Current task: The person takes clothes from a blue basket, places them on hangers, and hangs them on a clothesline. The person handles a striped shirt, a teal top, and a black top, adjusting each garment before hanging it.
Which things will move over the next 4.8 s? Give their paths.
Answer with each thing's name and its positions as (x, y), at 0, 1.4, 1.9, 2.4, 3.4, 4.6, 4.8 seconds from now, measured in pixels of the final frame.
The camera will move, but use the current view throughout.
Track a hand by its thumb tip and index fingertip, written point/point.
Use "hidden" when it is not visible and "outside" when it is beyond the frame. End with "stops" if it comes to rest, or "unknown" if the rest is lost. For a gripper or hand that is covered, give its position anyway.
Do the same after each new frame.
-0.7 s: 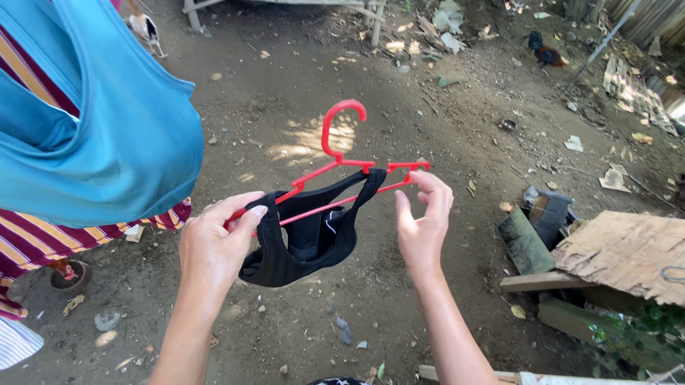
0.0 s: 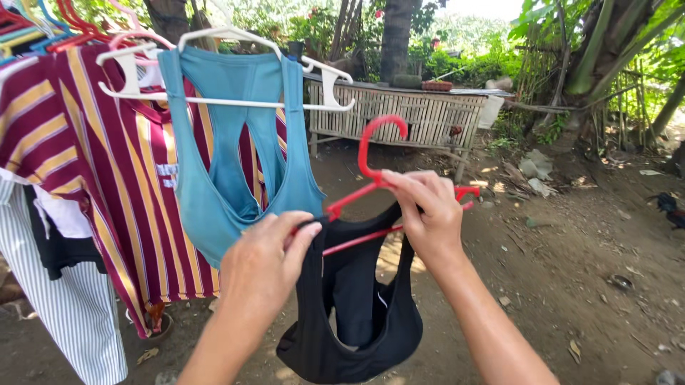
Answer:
black sports top: (353, 305) (308, 208) (320, 226) (346, 234) (333, 217) (336, 228) (336, 228)
red plastic hanger: (380, 192) (376, 169) stops
left hand: (314, 229)/(304, 219) (368, 253)/(337, 217) (351, 268)/(330, 262) (344, 256)/(332, 258) (346, 255)/(336, 259) (352, 258)/(343, 263) (337, 248)/(329, 253)
right hand: (394, 188)/(386, 171) (382, 225)/(378, 220) (401, 283)/(397, 280) (412, 278)/(424, 267) (383, 285)/(378, 259) (379, 282)/(378, 268) (387, 286)/(388, 281)

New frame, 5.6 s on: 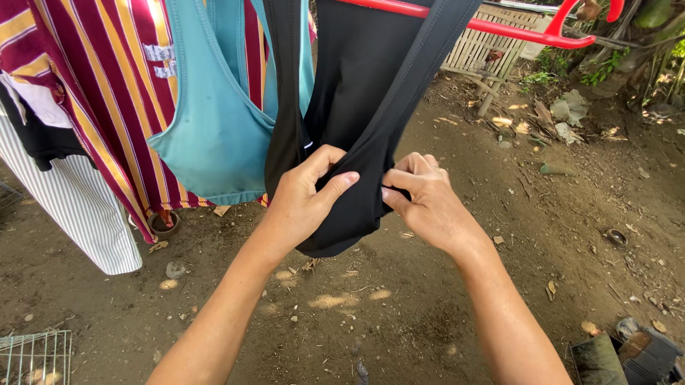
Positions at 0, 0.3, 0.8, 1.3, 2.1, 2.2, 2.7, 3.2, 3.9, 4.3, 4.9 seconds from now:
black sports top: (345, 123) (343, 125) (348, 129) (351, 131) (360, 125) (358, 126) (364, 137) (365, 138) (358, 132) (358, 131) (353, 124)
left hand: (352, 175)/(346, 168) (353, 186)/(339, 163) (345, 172)/(338, 150) (356, 167)/(345, 146) (310, 177)/(295, 181) (314, 202)/(320, 230) (337, 241)/(348, 237) (371, 259)/(369, 237) (361, 236)/(361, 234) (363, 232)/(363, 227) (363, 224)/(360, 215)
right hand: (383, 195)/(385, 188) (370, 191)/(371, 184) (369, 206)/(373, 190) (356, 238)/(351, 200) (379, 184)/(374, 177) (379, 189)/(373, 182) (404, 208)/(394, 197) (417, 176)/(410, 194) (417, 206)/(399, 194) (413, 206)/(393, 193) (406, 209)/(387, 192)

